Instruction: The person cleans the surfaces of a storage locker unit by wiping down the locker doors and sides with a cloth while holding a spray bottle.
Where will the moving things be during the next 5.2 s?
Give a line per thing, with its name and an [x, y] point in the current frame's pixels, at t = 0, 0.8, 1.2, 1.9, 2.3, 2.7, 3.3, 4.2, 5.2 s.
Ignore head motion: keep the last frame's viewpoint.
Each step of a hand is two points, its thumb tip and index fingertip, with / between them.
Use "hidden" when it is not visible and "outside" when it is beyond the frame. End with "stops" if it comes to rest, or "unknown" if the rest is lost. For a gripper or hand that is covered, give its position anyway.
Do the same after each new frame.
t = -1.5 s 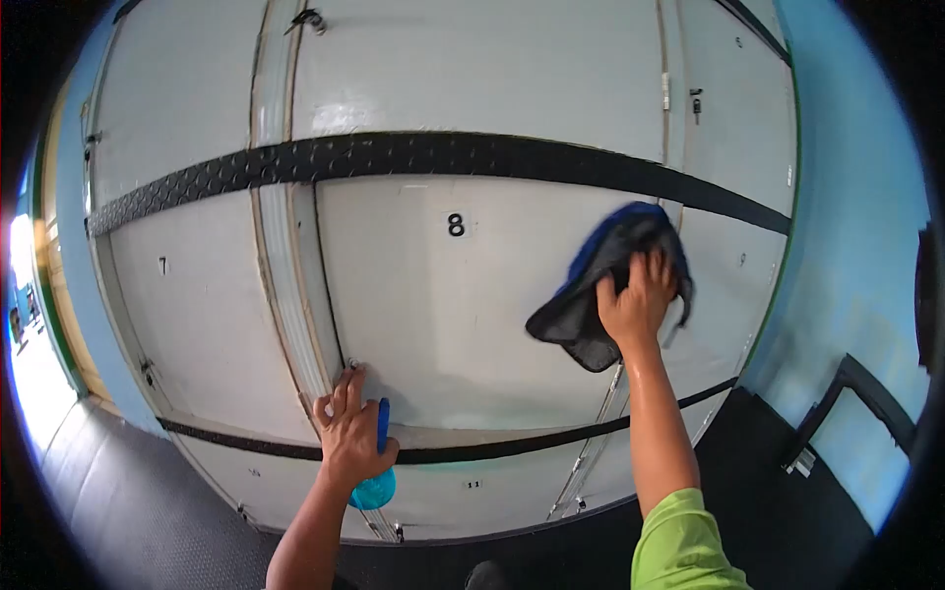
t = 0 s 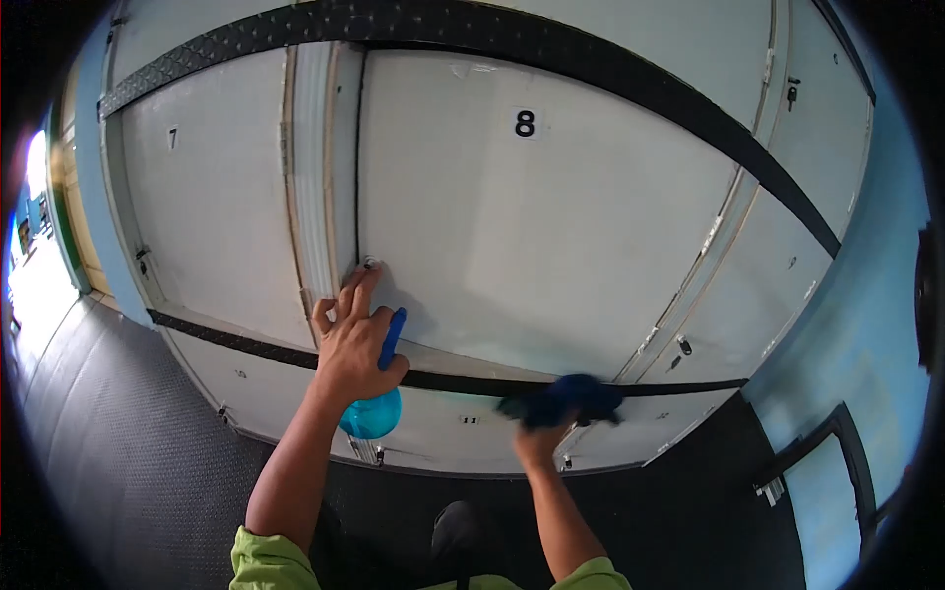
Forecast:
blue and grey cleaning cloth: [564, 401] [409, 371] [311, 347] [452, 418] [460, 420] [512, 421] [532, 452] [471, 455] [345, 462]
turquoise spray bottle with blue trigger: [375, 395] [347, 507] [341, 502] [356, 507] [403, 510] [409, 513] [434, 499] [385, 501] [327, 521]
left hand: [390, 366]/[385, 327] [366, 485]/[356, 442] [361, 483]/[354, 443] [376, 495]/[373, 457] [413, 501]/[414, 468] [423, 503]/[425, 473] [441, 500]/[444, 472] [392, 500]/[392, 468] [361, 513]/[360, 492]
right hand: [530, 409]/[555, 390] [385, 395]/[389, 367] [311, 352]/[299, 315] [440, 421]/[446, 403] [459, 427]/[486, 409] [495, 430]/[530, 412] [548, 445]/[571, 438] [434, 461]/[440, 445] [356, 488]/[335, 466]

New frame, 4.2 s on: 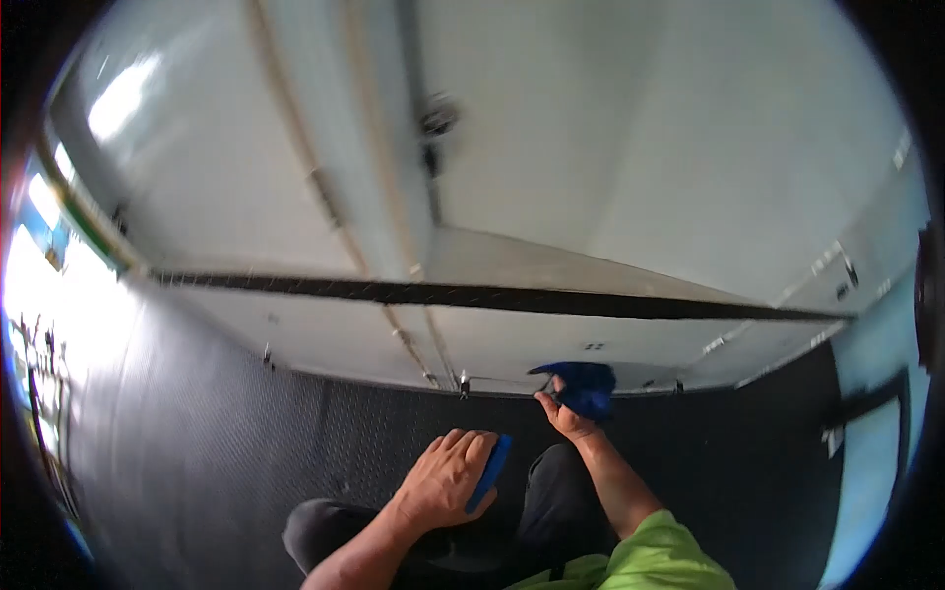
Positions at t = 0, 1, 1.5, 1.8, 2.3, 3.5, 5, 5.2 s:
blue and grey cleaning cloth: [582, 386] [420, 405] [555, 375] [515, 393] [509, 392] [665, 379] hidden hidden
turquoise spray bottle with blue trigger: [481, 484] [402, 506] [484, 505] [501, 489] [530, 490] [570, 464] hidden hidden
left hand: [491, 480]/[490, 435] [448, 501]/[446, 473] [493, 516]/[504, 462] [529, 512]/[546, 468] [530, 491]/[546, 457] [572, 461]/[582, 430] unknown
right hand: [535, 396]/[542, 375] [434, 437]/[406, 412] [573, 366]/[593, 361] [534, 391]/[535, 385] [540, 390]/[524, 376] [659, 376]/[674, 375] unknown

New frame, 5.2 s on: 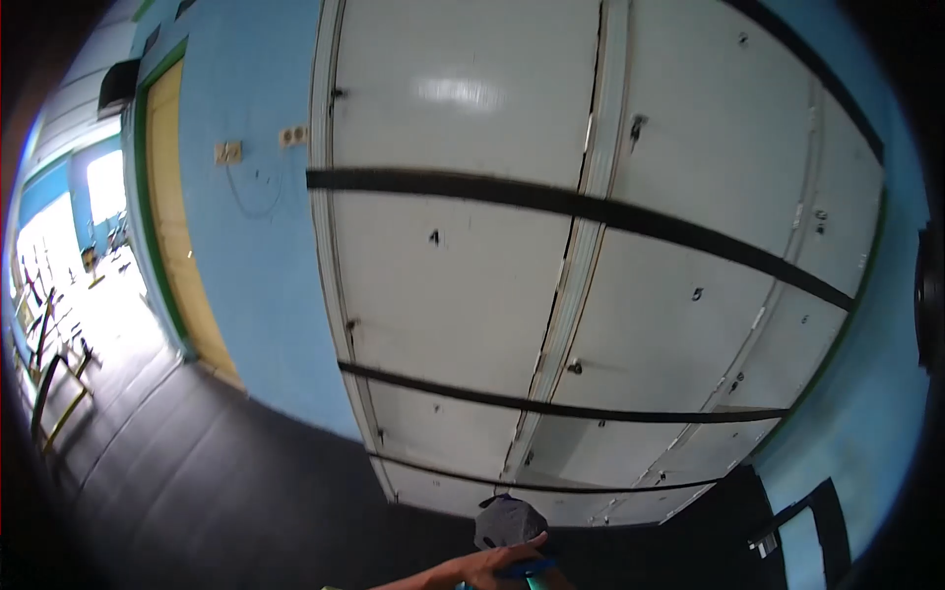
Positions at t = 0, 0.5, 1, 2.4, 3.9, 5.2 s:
blue and grey cleaning cloth: [509, 524] [646, 347] [608, 49] [570, 8] [555, 156] [554, 215]
turquoise spray bottle with blue trigger: [509, 580] [339, 325] [431, 19] [249, 115] [245, 228] [253, 275]
left hand: [518, 587]/[543, 559] [382, 299]/[408, 254] outside [265, 74]/[278, 57] [252, 214]/[263, 189] [258, 272]/[266, 244]
right hand: [522, 505]/[520, 494] [620, 292]/[646, 263] outside outside [533, 148]/[561, 137] [521, 215]/[549, 201]

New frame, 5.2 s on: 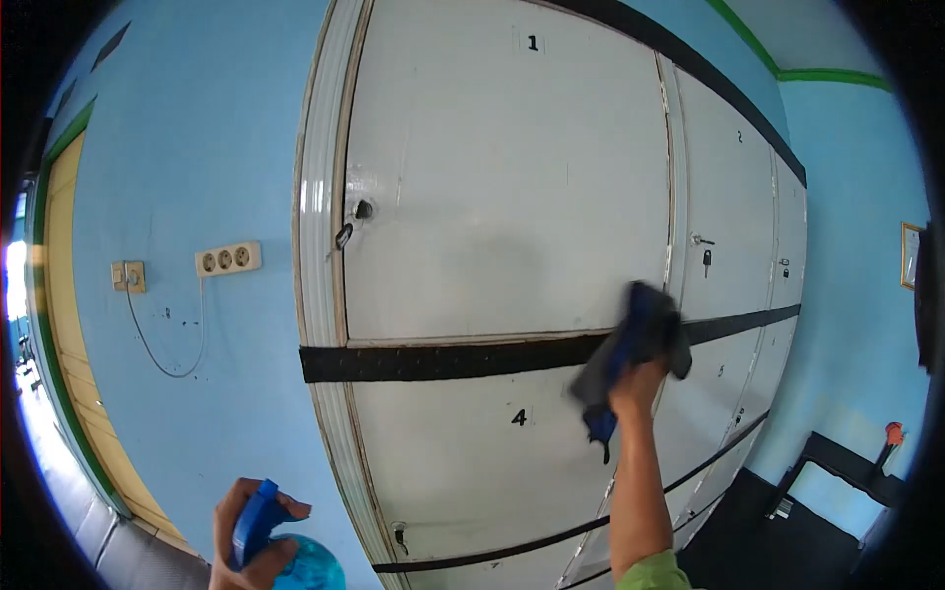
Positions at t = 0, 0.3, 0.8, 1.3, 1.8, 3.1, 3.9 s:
blue and grey cleaning cloth: [632, 354] [544, 404] [556, 450] [539, 463] [376, 445] [598, 496] [570, 540]
turquoise spray bottle with blue trigger: [288, 555] [376, 559] [426, 589] outside outside outside outside
left hand: [293, 547]/[280, 495] [378, 561]/[366, 518] outside/[431, 570] outside outside outside outside
right hand: [594, 361]/[618, 338] [543, 415]/[564, 377] [569, 444]/[583, 411] [504, 460]/[518, 439] [329, 473]/[339, 446] [537, 514]/[548, 497] [556, 546]/[553, 537]

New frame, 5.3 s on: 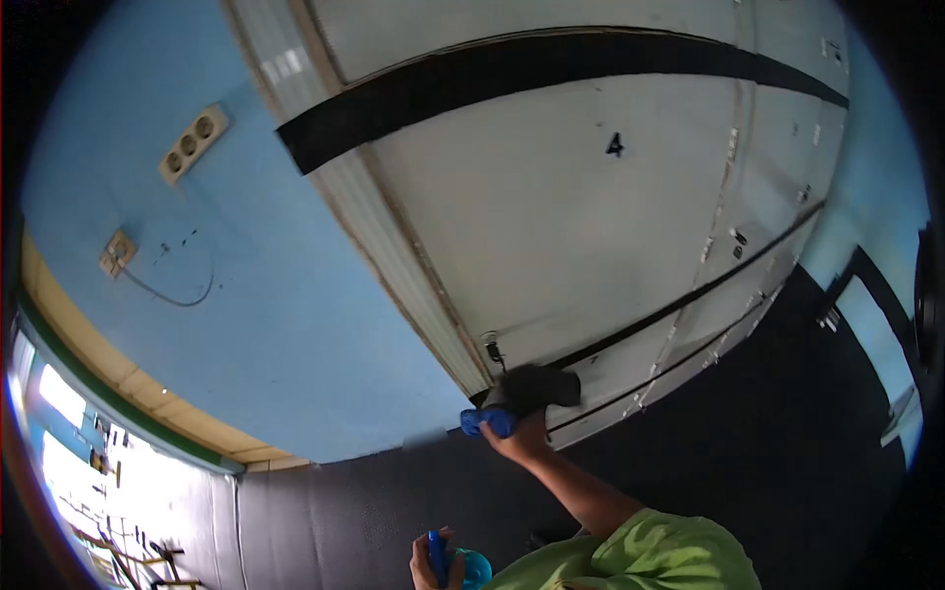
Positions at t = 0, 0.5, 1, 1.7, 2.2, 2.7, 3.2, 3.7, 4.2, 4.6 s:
blue and grey cleaning cloth: [520, 398] [505, 416] [515, 435] [543, 407] [572, 403] [539, 433] [541, 441] [547, 446] [564, 397] [598, 389]
turquoise spray bottle with blue trigger: [461, 566] [503, 538] [519, 483] [539, 491] [545, 480] [545, 486] [541, 486] [542, 482] [548, 477] [556, 478]
left hand: [446, 544]/[441, 531] [497, 521]/[482, 508] [514, 475]/[500, 467] [541, 480]/[530, 469] [548, 468]/[538, 458] [547, 475]/[537, 464] [544, 475]/[533, 463] [545, 472]/[534, 460] [551, 468]/[541, 457] [557, 470]/[549, 456]
right hand: [479, 428]/[483, 406] [495, 444]/[494, 429] [518, 443]/[513, 438] [535, 416]/[530, 409] [567, 414]/[559, 409] [521, 434]/[526, 430] [525, 442]/[531, 439] [549, 431]/[550, 425] [552, 404]/[551, 391] [579, 403]/[583, 387]

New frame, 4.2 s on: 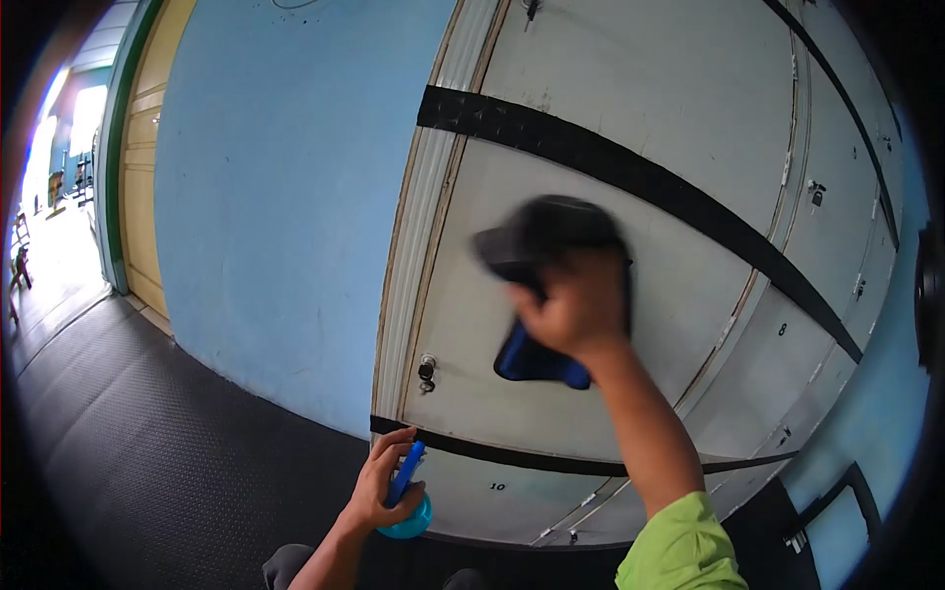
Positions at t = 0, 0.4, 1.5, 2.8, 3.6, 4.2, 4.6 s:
blue and grey cleaning cloth: [558, 280] [607, 342] [633, 411] [417, 462] [528, 486] [597, 507] [569, 515]
turquoise spray bottle with blue trigger: [403, 501] [416, 513] [412, 524] [373, 525] [455, 559] [453, 560] [441, 572]
left hand: [420, 489]/[417, 453] [429, 500]/[431, 464] [433, 511]/[433, 474] [387, 523]/[381, 485] [464, 556]/[469, 522] [459, 557]/[469, 525] [444, 568]/[450, 543]
right hand: [528, 284]/[543, 250] [561, 353]/[582, 326] [585, 401]/[590, 403] [413, 470]/[410, 449] [511, 493]/[524, 481] [565, 498]/[576, 495] [540, 500]/[541, 502]

